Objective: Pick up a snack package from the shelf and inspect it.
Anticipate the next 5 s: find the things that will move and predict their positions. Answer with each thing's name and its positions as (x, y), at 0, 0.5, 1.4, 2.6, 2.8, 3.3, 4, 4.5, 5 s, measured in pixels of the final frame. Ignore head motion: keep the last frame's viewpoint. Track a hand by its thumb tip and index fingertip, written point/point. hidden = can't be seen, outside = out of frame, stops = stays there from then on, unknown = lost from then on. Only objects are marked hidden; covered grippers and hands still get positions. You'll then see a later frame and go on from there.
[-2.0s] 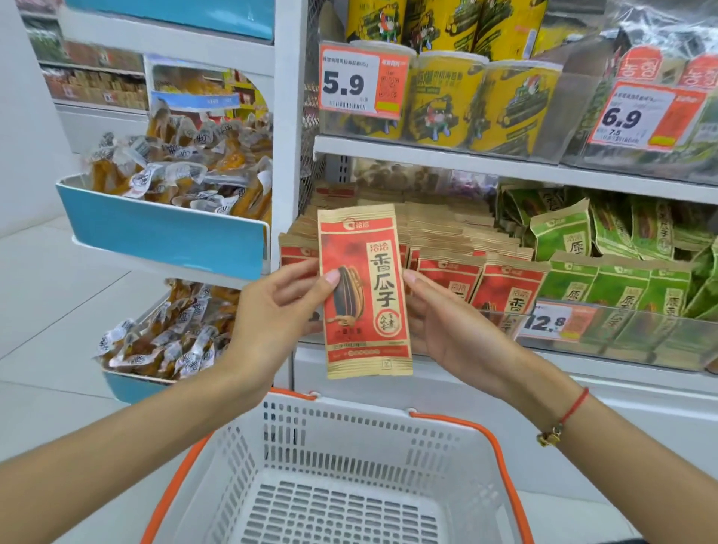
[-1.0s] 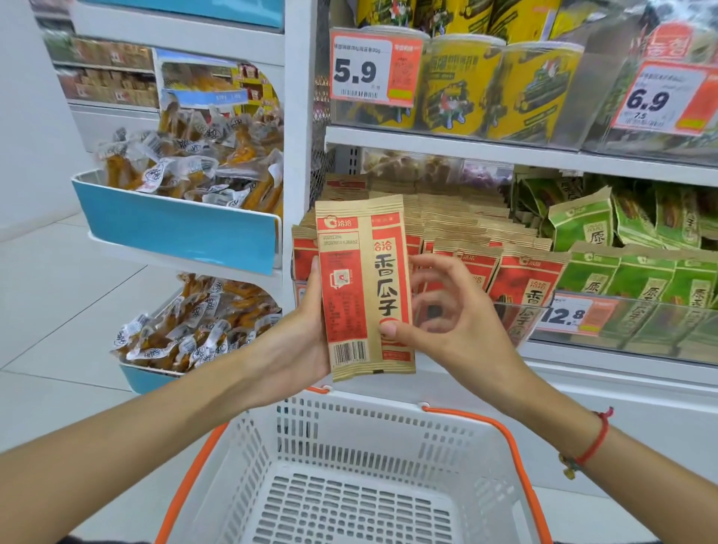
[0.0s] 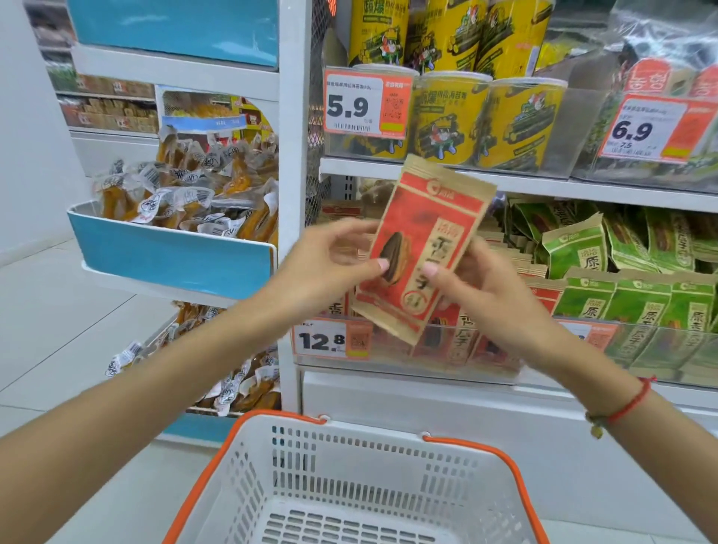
red and tan sunflower seed packet: (422, 249) (401, 249) (388, 313) stops
red and tan sunflower seed packet: hidden hidden hidden (398, 243) (409, 207) (406, 252) (373, 302) (379, 308) (388, 302)
left hand: (393, 258)/(392, 225) (379, 254)/(377, 244) (387, 271)/(380, 266) (378, 240)/(368, 236) (365, 214)/(348, 186) (398, 229)/(394, 212) (361, 291)/(366, 284) (363, 291)/(368, 282) (354, 280)/(390, 271)
right hand: (422, 266)/(420, 237) (411, 254)/(414, 220) (386, 289)/(396, 277) (409, 210)/(410, 218) (430, 168)/(436, 176) (436, 181)/(442, 175) (400, 347)/(385, 314) (383, 337)/(376, 280) (400, 320)/(417, 280)

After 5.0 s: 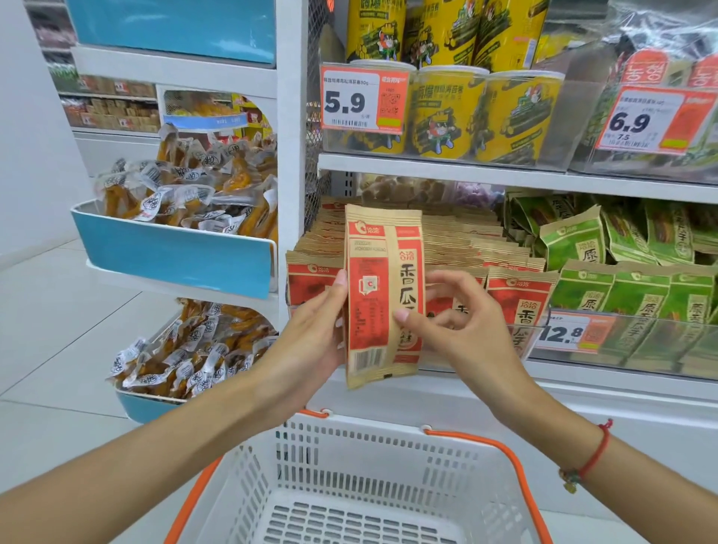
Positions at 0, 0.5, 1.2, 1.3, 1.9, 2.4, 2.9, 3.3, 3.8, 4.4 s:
red and tan sunflower seed packet: (385, 295) (363, 296) (386, 303) (392, 300) (410, 153) (392, 206) (387, 254) (385, 257) hidden hidden
red and tan sunflower seed packet: hidden hidden hidden hidden hidden hidden hidden hidden (384, 249) (390, 202)
left hand: (351, 273)/(386, 265) (331, 273)/(377, 270) (384, 310)/(383, 283) (376, 309)/(388, 278) (382, 183)/(376, 163) (367, 231)/(364, 214) (381, 243)/(380, 238) (377, 258)/(370, 266) (369, 238)/(372, 247) (383, 192)/(371, 172)
right hand: (396, 312)/(414, 273) (404, 323)/(397, 293) (398, 302)/(365, 305) (389, 312)/(368, 297) (420, 164)/(418, 150) (401, 216)/(398, 206) (391, 234)/(392, 235) (388, 256)/(392, 260) (389, 247)/(398, 246) (407, 157)/(407, 160)

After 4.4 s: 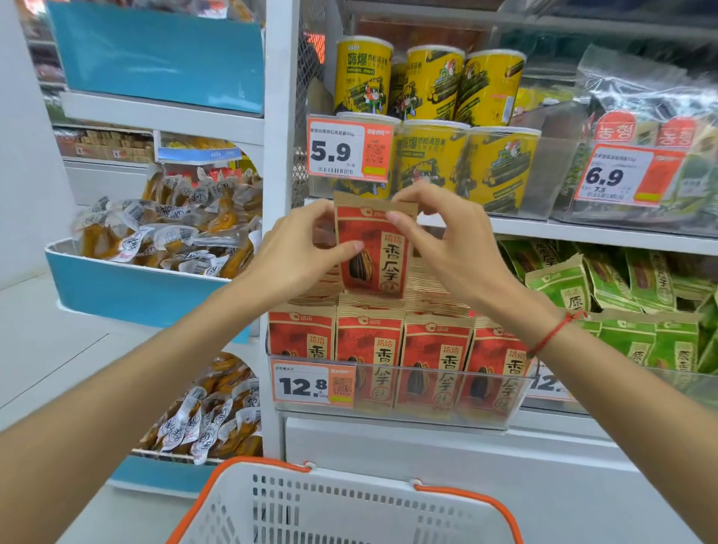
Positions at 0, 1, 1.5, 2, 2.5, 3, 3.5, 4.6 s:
red and tan sunflower seed packet: (374, 251) (370, 402) (361, 376) (371, 365) (373, 391) (375, 407) (356, 367) (381, 251)
left hand: (367, 241)/(356, 220) (352, 359)/(340, 357) (339, 338)/(326, 330) (373, 375)/(373, 334) (348, 368)/(378, 361) (339, 384)/(360, 390) (322, 346)/(358, 343) (369, 263)/(352, 239)
right hand: (390, 210)/(391, 212) (385, 437)/(367, 394) (397, 470)/(362, 394) (375, 464)/(379, 334) (364, 431)/(391, 356) (408, 371)/(405, 382) (382, 434)/(393, 347) (394, 265)/(396, 239)

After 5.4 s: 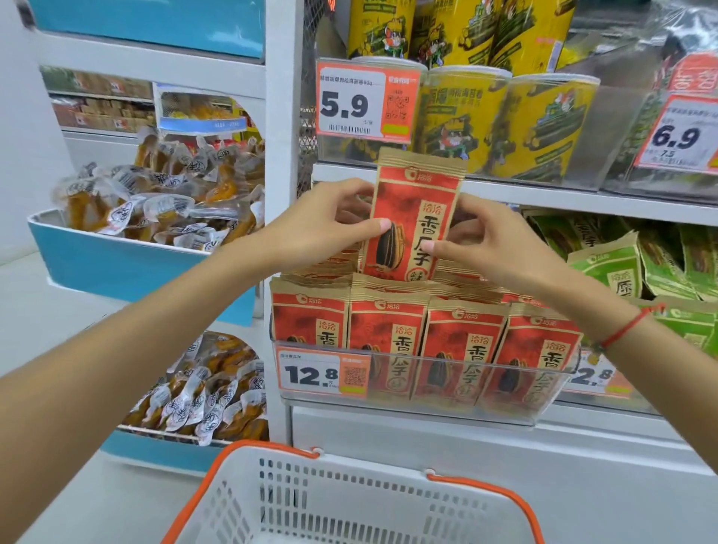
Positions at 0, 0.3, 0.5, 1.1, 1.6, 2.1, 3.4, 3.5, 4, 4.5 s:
red and tan sunflower seed packet: (411, 222) (394, 258) (391, 264) (386, 272) hidden hidden hidden hidden hidden hidden
red and tan sunflower seed packet: hidden hidden hidden hidden (385, 255) (391, 246) (393, 390) (393, 396) (383, 396) (392, 401)
left hand: (390, 222)/(393, 199) (382, 257)/(378, 257) (374, 240)/(378, 239) (374, 269)/(377, 273) (373, 240)/(371, 237) (374, 200)/(378, 204) (349, 312)/(352, 308) (367, 335)/(367, 321) (370, 356)/(371, 335) (379, 360)/(375, 340)
right hand: (420, 244)/(419, 214) (399, 259)/(398, 257) (400, 254)/(402, 256) (394, 277)/(392, 277) (396, 258)/(405, 258) (408, 229)/(413, 229) (406, 364)/(383, 362) (407, 370)/(384, 367) (400, 448)/(380, 373) (422, 466)/(383, 380)

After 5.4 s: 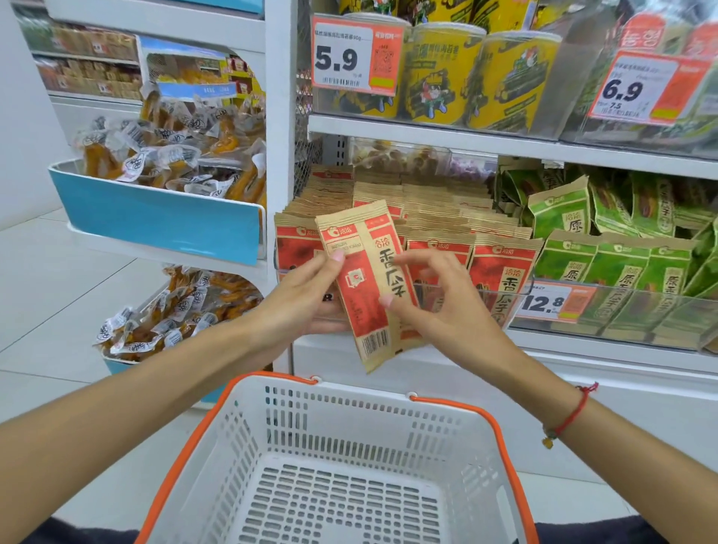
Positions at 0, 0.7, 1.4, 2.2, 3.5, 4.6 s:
red and tan sunflower seed packet: (371, 285) (398, 313) (372, 276) (397, 267) (405, 159) (380, 206)
left hand: (350, 250)/(369, 240) (367, 276)/(380, 273) (337, 243)/(347, 242) (370, 256)/(390, 247) (352, 204)/(348, 203) (370, 198)/(365, 199)
right hand: (380, 294)/(389, 260) (415, 257)/(408, 272) (401, 305)/(401, 260) (400, 287)/(377, 274) (406, 166)/(406, 157) (377, 218)/(397, 216)

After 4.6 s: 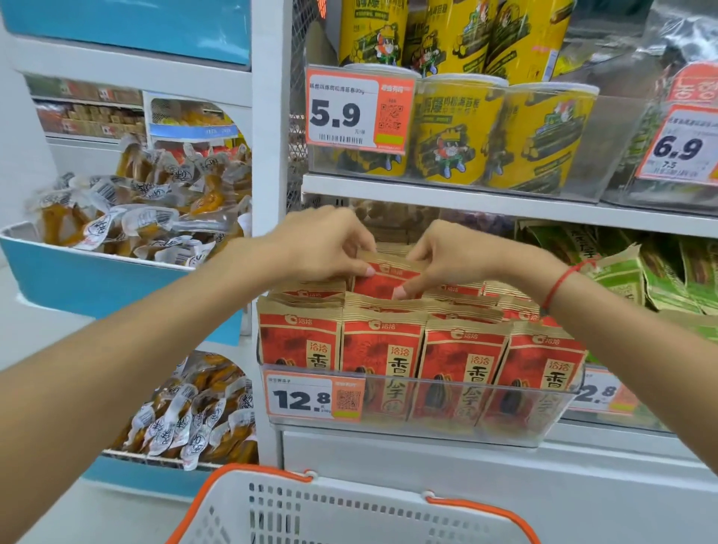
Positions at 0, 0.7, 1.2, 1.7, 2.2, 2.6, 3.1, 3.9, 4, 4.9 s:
red and tan sunflower seed packet: hidden hidden hidden (377, 270) (386, 260) (404, 213) (430, 290) (344, 423) (351, 422) (372, 338)
left hand: (376, 270)/(371, 272) (377, 275)/(383, 272) (374, 276)/(376, 268) (356, 248)/(363, 248) (370, 233)/(369, 228) (368, 159)/(373, 144) (388, 188)/(397, 169) (306, 343)/(318, 333) (307, 341)/(320, 329) (341, 367)/(330, 336)
right hand: (385, 294)/(408, 287) (385, 284)/(388, 286) (399, 259)/(399, 265) (390, 274)/(393, 275) (402, 239)/(402, 230) (437, 185)/(424, 182) (473, 212)/(457, 223) (365, 478)/(343, 426) (379, 490)/(352, 426) (393, 421)/(399, 377)

